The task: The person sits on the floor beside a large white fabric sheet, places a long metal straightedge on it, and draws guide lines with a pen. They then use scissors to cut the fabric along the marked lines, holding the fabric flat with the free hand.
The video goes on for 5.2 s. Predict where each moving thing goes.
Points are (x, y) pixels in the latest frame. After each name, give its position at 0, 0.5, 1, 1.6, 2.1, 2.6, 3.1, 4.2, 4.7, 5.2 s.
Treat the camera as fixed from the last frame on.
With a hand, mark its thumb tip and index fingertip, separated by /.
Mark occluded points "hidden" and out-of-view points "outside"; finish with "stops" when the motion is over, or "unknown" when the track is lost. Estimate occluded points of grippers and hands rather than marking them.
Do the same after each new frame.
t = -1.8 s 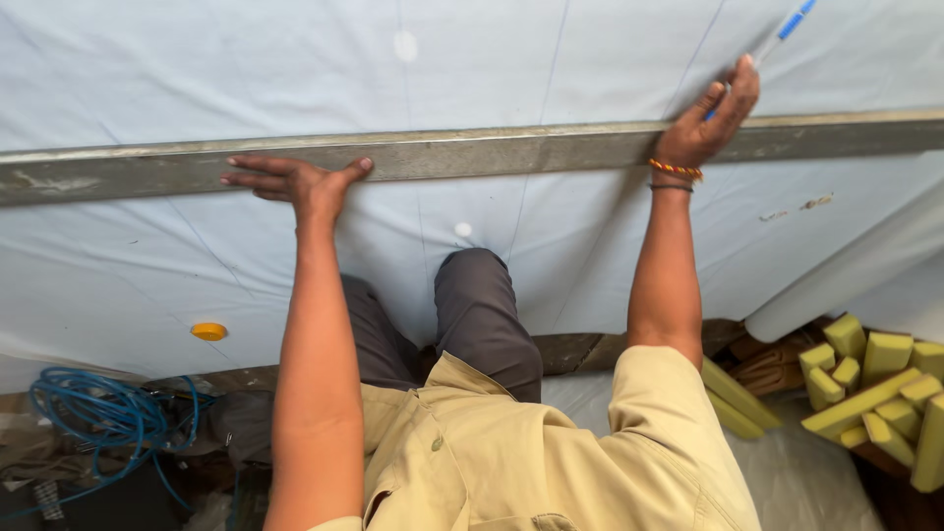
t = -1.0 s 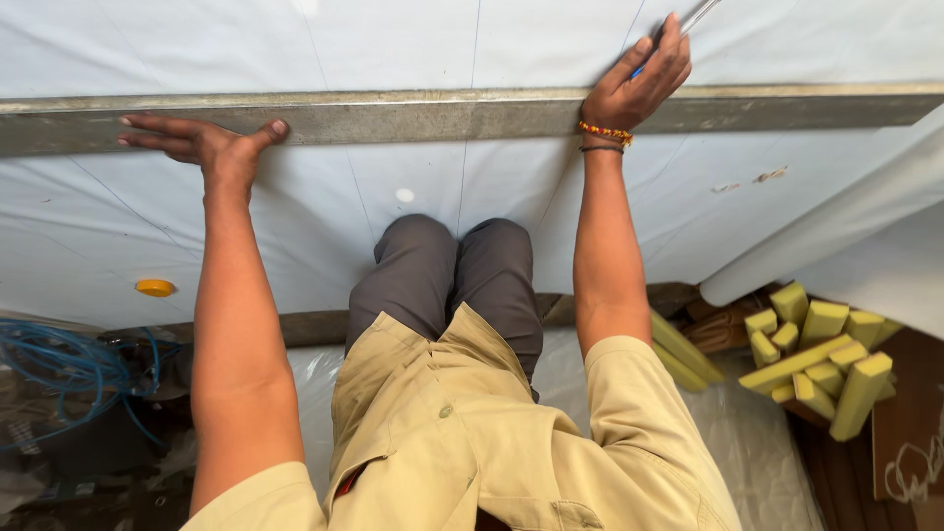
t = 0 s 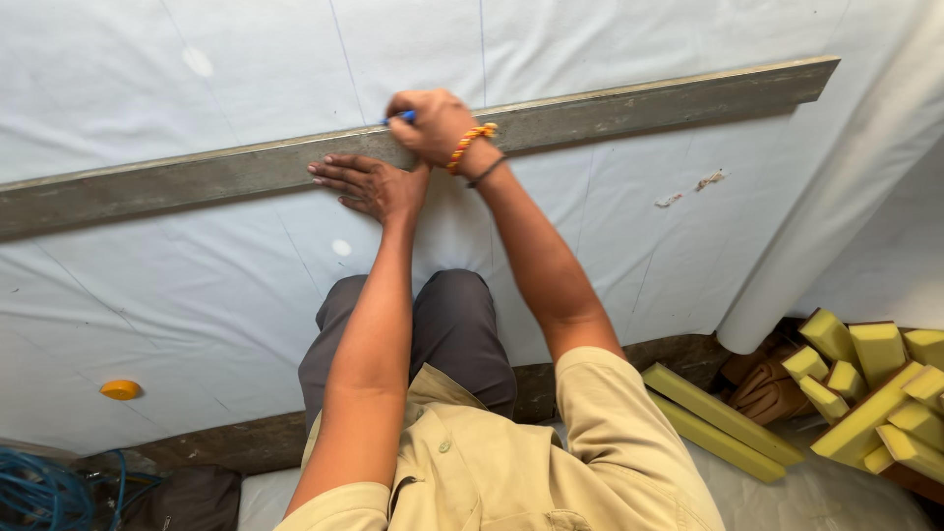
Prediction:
long metal straightedge: (369, 152) (431, 145) (432, 151) (464, 150) (457, 154) (453, 154) (457, 149) (401, 142) hidden hidden
blue and white pen: (401, 118) (721, 44) (611, 109) (830, 72) (848, 63) (842, 74) (643, 212) (633, 200) (645, 245) (640, 316)
left hand: (426, 147)/(314, 151) (543, 142)/(443, 128) (561, 131)/(462, 134) (566, 139)/(457, 134) (559, 144)/(454, 137) (560, 145)/(454, 137) (559, 144)/(454, 137) (442, 150)/(448, 99) unknown
right hand: (390, 117)/(389, 113) (729, 18)/outside (612, 108)/(600, 99) (836, 64)/(821, 65) (859, 60)/(840, 59) (848, 60)/(840, 73) (604, 195)/(642, 184) (599, 184)/(641, 173) (607, 247)/(632, 229) (612, 313)/(626, 301)

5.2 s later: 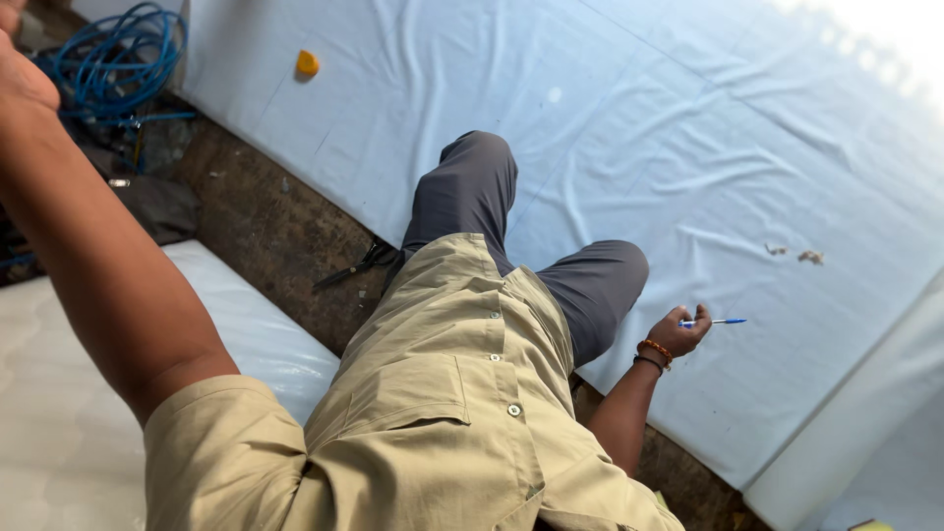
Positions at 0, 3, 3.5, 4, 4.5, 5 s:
long metal straightedge: hidden hidden outside outside (135, 260) (135, 260)
blue and white pen: (712, 322) (580, 155) (584, 161) (587, 167) (415, 198) (388, 186)
right hand: (689, 303)/(707, 299) (544, 168)/(546, 152) (491, 116)/(494, 96) (573, 180)/(594, 152) (445, 218)/(444, 205) (442, 229)/(442, 219)

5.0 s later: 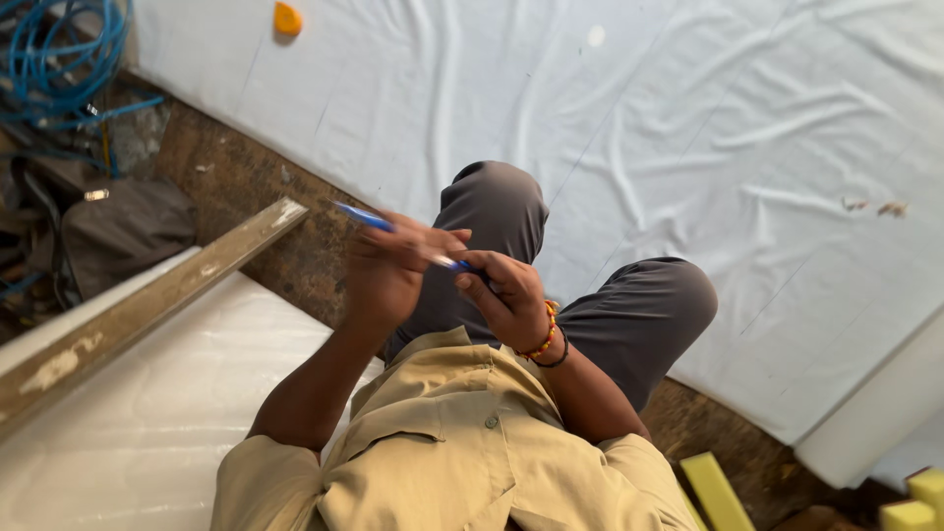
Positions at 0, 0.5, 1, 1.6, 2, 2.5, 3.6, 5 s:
blue and white pen: (410, 242) (515, 216) (555, 257) (745, 332) (720, 396) (649, 309) (506, 228) (217, 86)
left hand: (353, 224)/(379, 232) (518, 228)/(525, 199) (541, 265)/(561, 232) (625, 254)/(662, 203) (540, 247)/(552, 214) (579, 256)/(580, 224) (513, 224)/(516, 233) (234, 99)/(218, 87)
right hand: (477, 275)/(475, 261) (593, 257)/(597, 243) (569, 274)/(571, 260) (735, 373)/(745, 368) (721, 398)/(722, 397) (643, 333)/(652, 328) (515, 261)/(512, 255) (615, 285)/(621, 286)

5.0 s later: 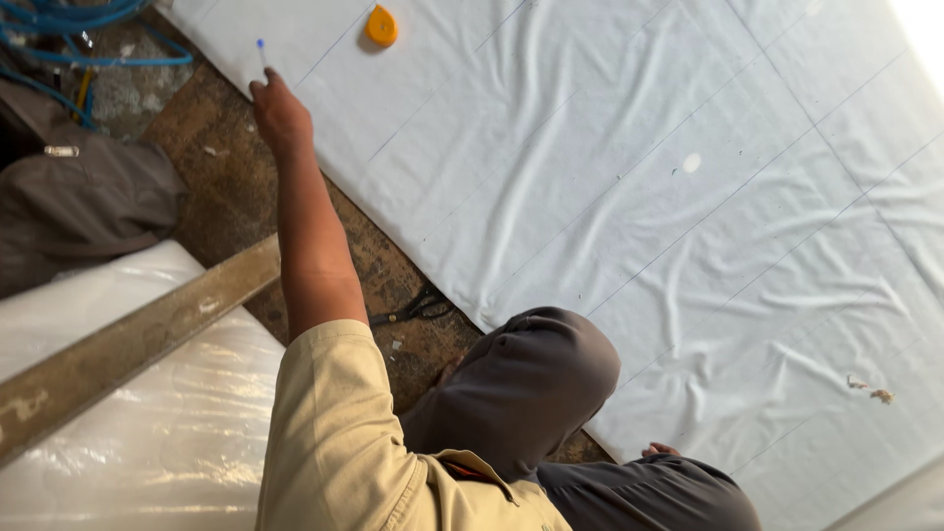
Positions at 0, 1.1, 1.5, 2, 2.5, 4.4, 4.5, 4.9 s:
blue and white pen: (265, 63) (367, 245) (356, 257) stops
black tailor's scissors: (406, 313) (406, 313) (409, 314) (431, 283) (794, 445) (657, 425) (655, 424) (643, 420)
small crumpled scraps: (872, 391) (872, 391) (872, 391) (872, 391) (872, 391) (872, 391) (877, 394) (852, 386)
left hand: (282, 85)/(264, 63) (368, 262)/(359, 259) (393, 328)/(374, 311) (421, 298)/(407, 281) (794, 425)/(779, 413) (644, 426)/(629, 418) (641, 425)/(626, 417) (628, 420)/(615, 412)
right hand: (636, 405)/(636, 402) (661, 448)/(659, 446) (653, 452)/(650, 446) (688, 460)/(688, 456) (770, 496)/(809, 496) unknown

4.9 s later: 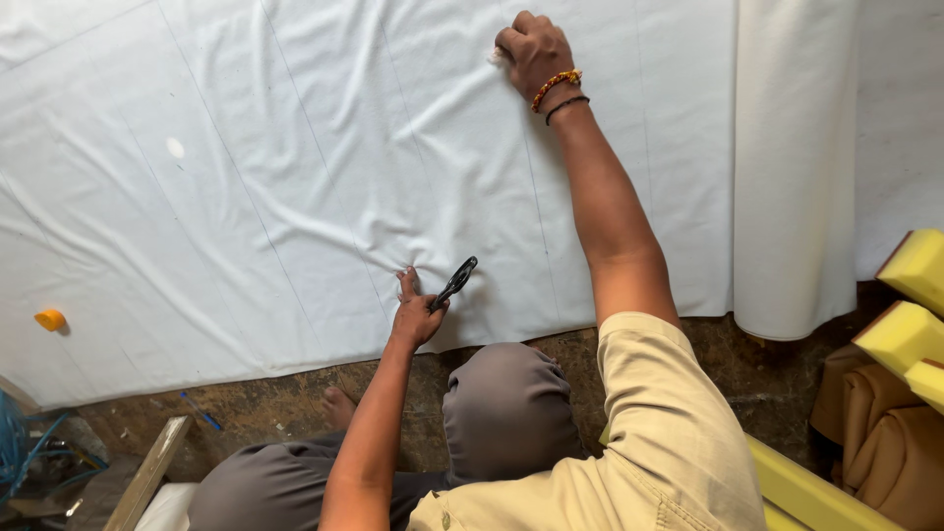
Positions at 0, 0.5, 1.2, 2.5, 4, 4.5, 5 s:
black tailor's scissors: (441, 296) (398, 264) (447, 276) (658, 401) (665, 373) stops
small crumpled scraps: (499, 56) (623, 387) hidden hidden hidden hidden hidden
left hand: (450, 302)/(446, 302) (413, 272)/(401, 280) (450, 285)/(434, 281) (581, 350)/(598, 324) (617, 374)/(622, 365) (628, 377)/(630, 366) (632, 379)/(639, 364)
right hand: (498, 34)/(494, 37) (636, 399)/(639, 398) (652, 481)/(655, 485) (649, 425)/(633, 433) (659, 416)/(661, 420) (660, 415)/(671, 426) (660, 410)/(668, 418)

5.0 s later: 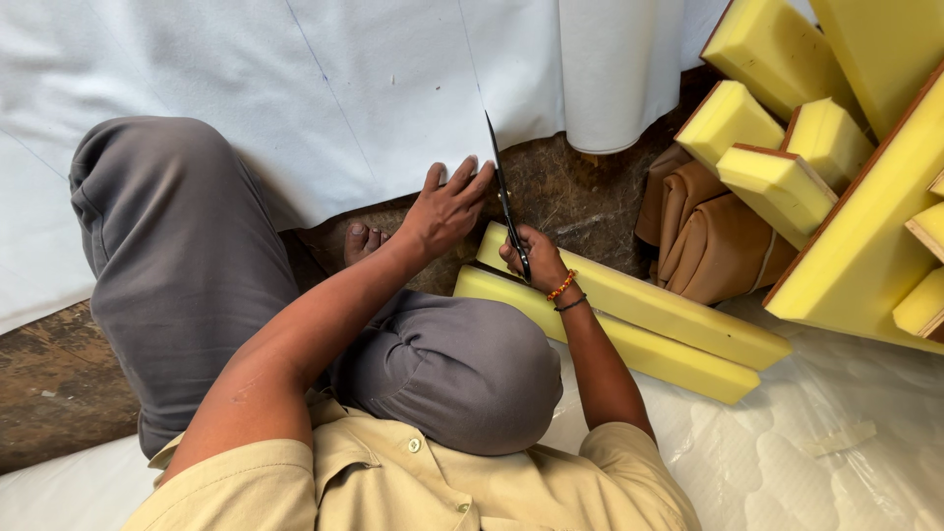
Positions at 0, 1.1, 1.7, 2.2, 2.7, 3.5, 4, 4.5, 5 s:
black tailor's scissors: (504, 199) (500, 174) (497, 155) (489, 125) (487, 109) (484, 80) (481, 64) (475, 41) (473, 32)
left hand: (468, 218)/(474, 200) (456, 206)/(474, 188) (450, 210)/(474, 176) (451, 208)/(476, 177) (451, 209)/(476, 172) (417, 88)/outside stops
right hand: (499, 244)/(509, 250) (491, 219)/(505, 226) (487, 202)/(502, 208) (481, 180)/(494, 182) (480, 164)/(484, 158) (479, 136)/(490, 143) (475, 126)/(487, 134) (474, 105)/(480, 116) (467, 96)/(480, 107)

